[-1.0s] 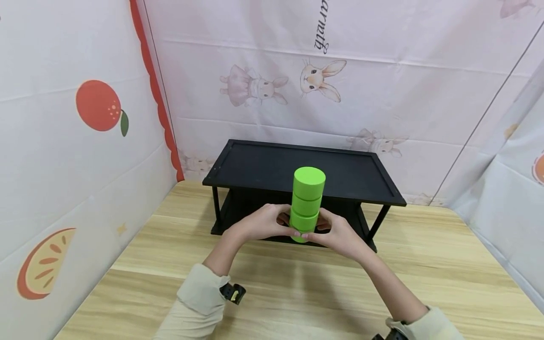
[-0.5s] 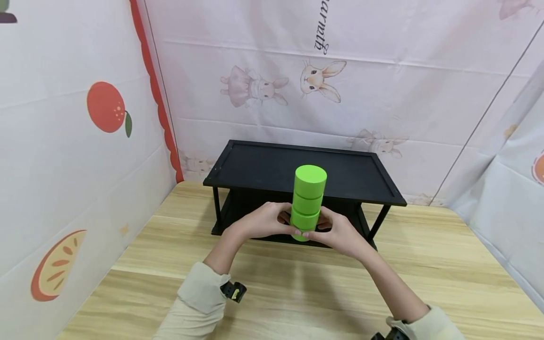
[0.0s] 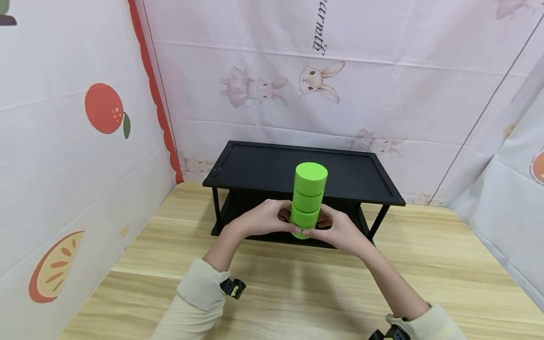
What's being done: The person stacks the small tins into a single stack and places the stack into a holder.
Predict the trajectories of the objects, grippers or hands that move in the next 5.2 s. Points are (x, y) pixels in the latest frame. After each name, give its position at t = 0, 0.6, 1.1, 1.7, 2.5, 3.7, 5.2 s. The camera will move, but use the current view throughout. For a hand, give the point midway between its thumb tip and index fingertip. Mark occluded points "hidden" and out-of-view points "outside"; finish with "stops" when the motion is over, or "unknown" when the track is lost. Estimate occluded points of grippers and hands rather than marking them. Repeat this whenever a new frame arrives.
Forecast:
stack of green tins: (308, 199) (310, 195) (311, 190) (315, 185) (313, 177) (313, 164) (310, 153)
left hand: (297, 221) (299, 217) (300, 213) (302, 208) (301, 200) (301, 188) (299, 174)
right hand: (301, 221) (303, 218) (304, 213) (307, 209) (306, 200) (305, 189) (304, 175)

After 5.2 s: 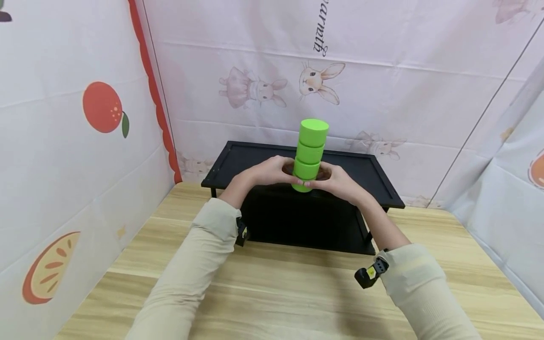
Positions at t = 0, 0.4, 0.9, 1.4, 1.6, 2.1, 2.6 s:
right hand: (303, 176) (302, 174) (302, 171) (301, 168) (301, 167) stops

